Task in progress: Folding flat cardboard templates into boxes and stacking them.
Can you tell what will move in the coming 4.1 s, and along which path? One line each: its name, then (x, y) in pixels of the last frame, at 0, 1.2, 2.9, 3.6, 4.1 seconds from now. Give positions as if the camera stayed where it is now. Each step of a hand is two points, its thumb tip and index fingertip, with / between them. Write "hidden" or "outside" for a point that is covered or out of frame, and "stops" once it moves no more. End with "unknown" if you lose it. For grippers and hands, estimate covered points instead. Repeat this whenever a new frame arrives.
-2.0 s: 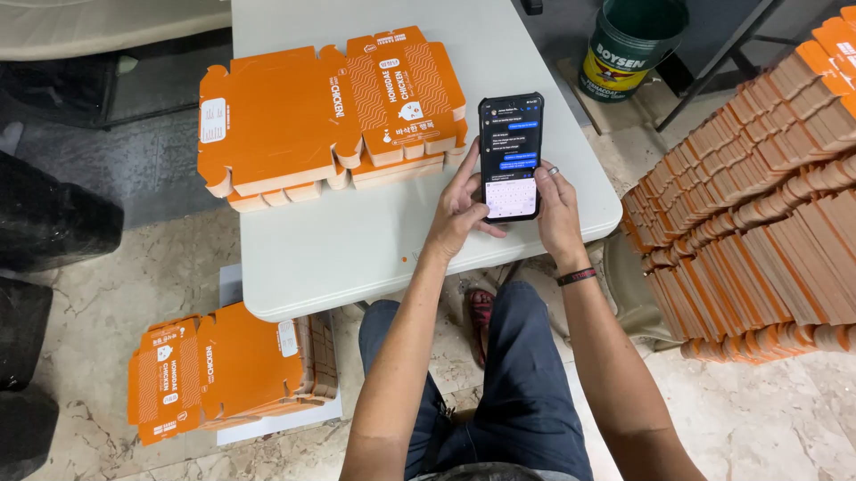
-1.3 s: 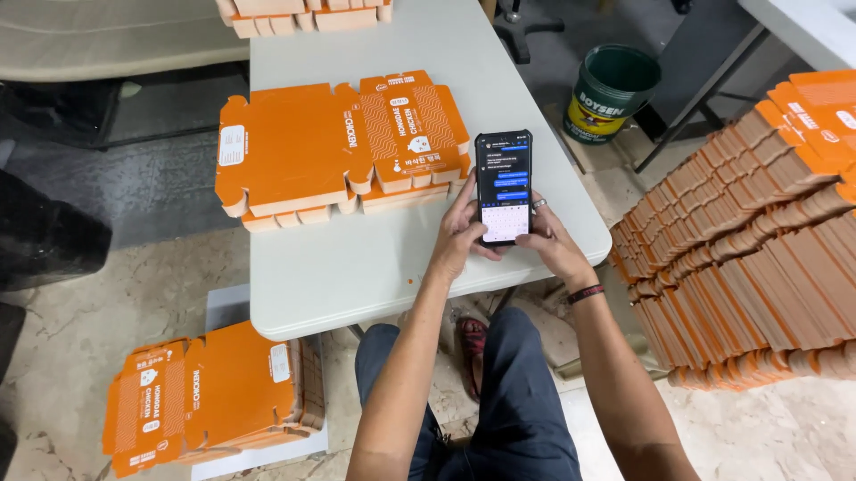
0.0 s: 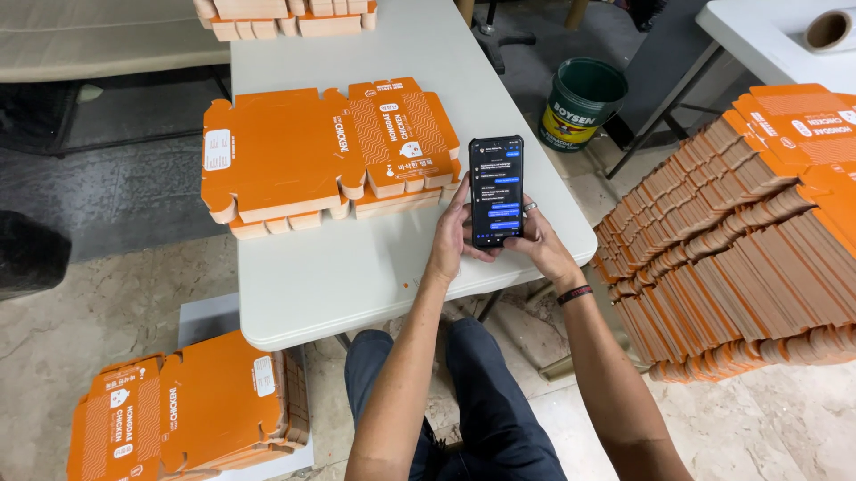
black smartphone: (496, 191) (482, 112) stops
bundle of orange cardboard templates: (809, 140) (809, 140) (809, 140) outside outside
left hand: (459, 203)/(467, 172) (506, 231)/(502, 196) (716, 307)/(706, 253) outside/(841, 247) outside/(837, 247)
right hand: (503, 243)/(505, 185) (464, 143)/(502, 115) unknown

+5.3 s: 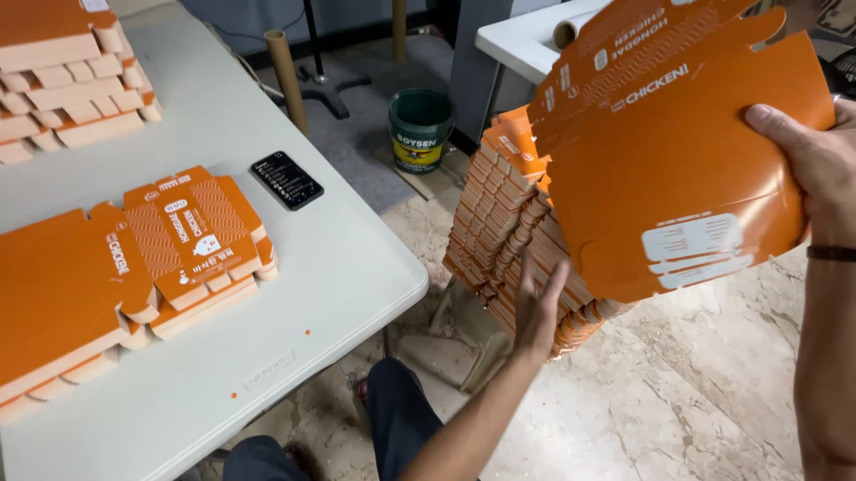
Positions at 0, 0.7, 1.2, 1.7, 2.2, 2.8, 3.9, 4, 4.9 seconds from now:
bundle of orange cardboard templates: (675, 140) (199, 201) (158, 314) (139, 321) (121, 316) (131, 371) outside outside outside
left hand: (566, 268)/(527, 244) (117, 389)/(110, 383) (19, 416)/outside (12, 413)/outside (31, 402)/outside (60, 469)/outside outside outside outside
right hand: (748, 110)/(787, 106) (496, 210)/(426, 172) (323, 233)/(326, 186) (328, 251)/(328, 191) (298, 236)/(299, 182) (295, 313)/(342, 320) (342, 410)/(360, 409) (336, 422)/(359, 410) (298, 474)/(283, 460)

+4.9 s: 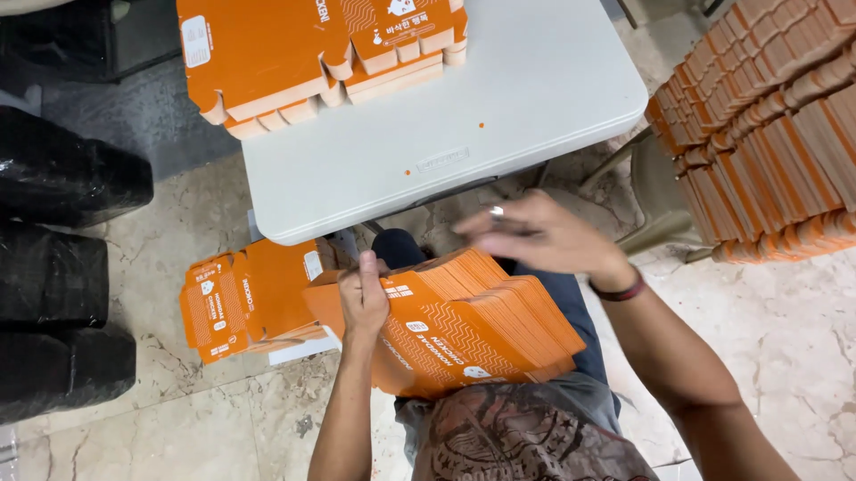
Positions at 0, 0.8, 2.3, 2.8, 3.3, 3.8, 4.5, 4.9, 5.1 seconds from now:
left hand: (365, 256)/(391, 287) (328, 287)/(360, 312) (334, 286)/(366, 307) (333, 286)/(365, 307) (333, 285)/(365, 307) (337, 284)/(365, 307) (339, 283)/(369, 304) (343, 283)/(372, 303) (345, 280)/(375, 301)
right hand: (471, 259)/(457, 243) (511, 305)/(481, 273) (501, 333)/(479, 297) (498, 310)/(478, 284) (496, 337)/(476, 297) (490, 311)/(473, 281) (492, 333)/(473, 289) (496, 294)/(475, 288) (495, 316)/(469, 291)

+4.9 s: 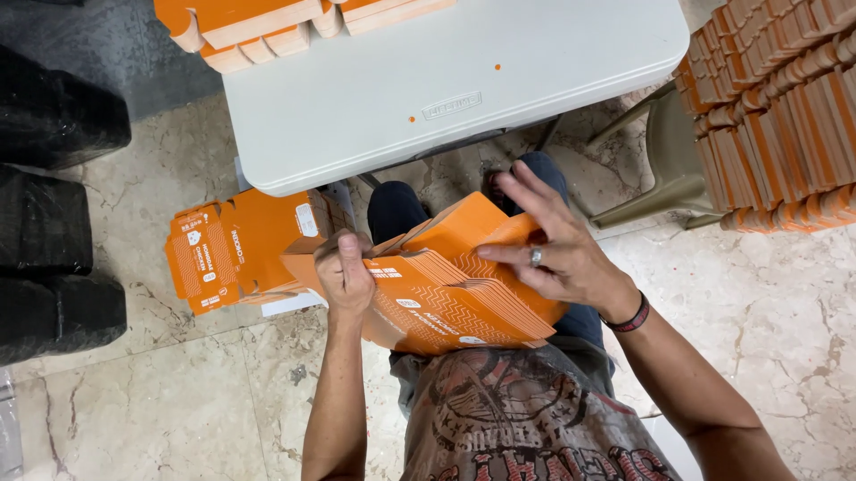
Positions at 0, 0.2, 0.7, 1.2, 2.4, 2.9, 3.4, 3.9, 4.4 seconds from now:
bundle of orange cardboard templates: (441, 283) (442, 281) (444, 281) (441, 279) (441, 276) (442, 276) (457, 271) (474, 246) (599, 280)
few orange cardboard templates: hidden hidden hidden hidden hidden hidden (449, 275) (478, 249) (431, 115)
left hand: (341, 239)/(372, 262) (343, 237)/(374, 260) (343, 238)/(375, 260) (350, 233)/(379, 257) (354, 228)/(383, 260) (356, 230)/(385, 261) (467, 155)/(453, 196) (498, 197)/(492, 189) (321, 88)/(317, 87)
right hand: (509, 258)/(487, 251) (509, 282)/(481, 254) (504, 291)/(486, 250) (510, 289)/(482, 255) (495, 294)/(482, 255) (496, 280)/(486, 256) (533, 233)/(545, 209) (544, 243)/(558, 196) (669, 294)/(591, 252)

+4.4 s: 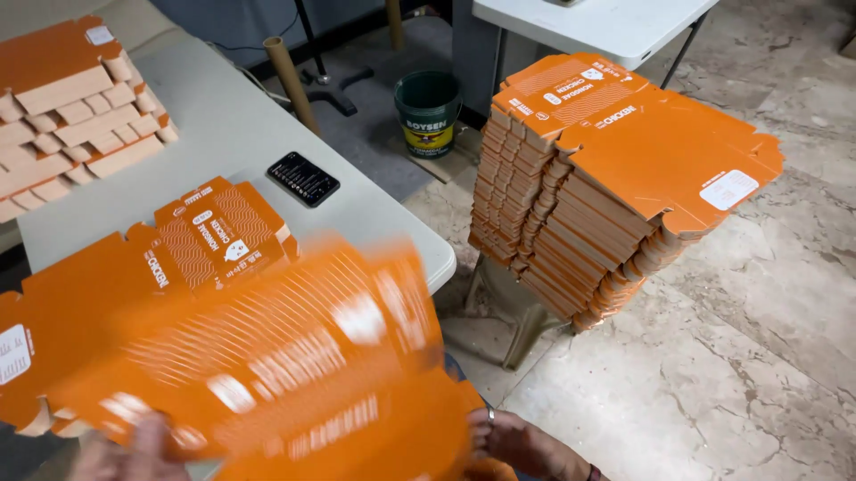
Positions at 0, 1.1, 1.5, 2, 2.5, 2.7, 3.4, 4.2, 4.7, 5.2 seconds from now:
bundle of orange cardboard templates: (479, 448) outside outside (249, 327) (267, 336) (263, 327) (173, 280) (169, 273) (163, 279) (209, 233)
few orange cardboard templates: (288, 381) hidden hidden hidden hidden hidden hidden hidden hidden (623, 101)
left hand: (176, 413)/(174, 412) outside outside outside outside/(43, 460) outside/(76, 480) outside (41, 409)/outside (1, 420)/(46, 407) (363, 286)/(336, 254)

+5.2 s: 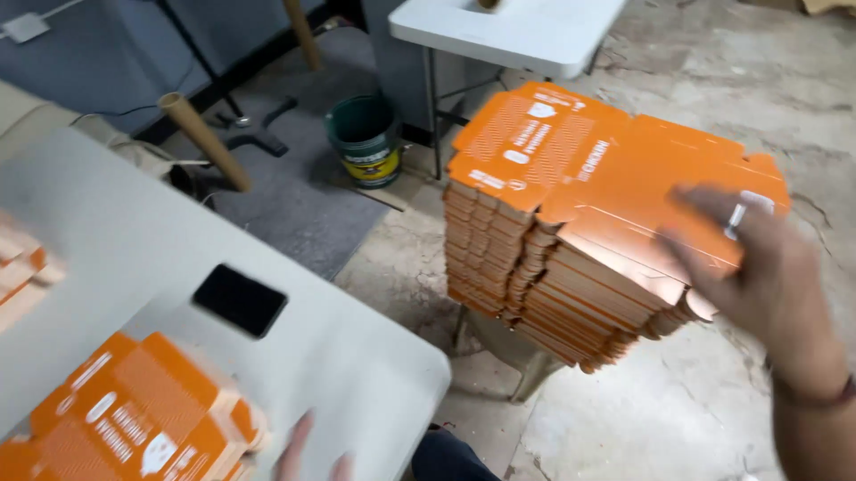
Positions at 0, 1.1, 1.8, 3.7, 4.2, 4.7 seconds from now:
bundle of orange cardboard templates: (615, 190) (640, 186) (636, 192) (648, 173) (549, 301) outside
left hand: (351, 449)/(307, 421) (695, 286)/(601, 247) (684, 288)/(587, 247) (671, 287)/(618, 228) (461, 288)/(363, 273) outside
right hand: (662, 238)/(679, 196) (655, 144)/(703, 142) (655, 151)/(712, 139) (585, 61)/(624, 69) unknown

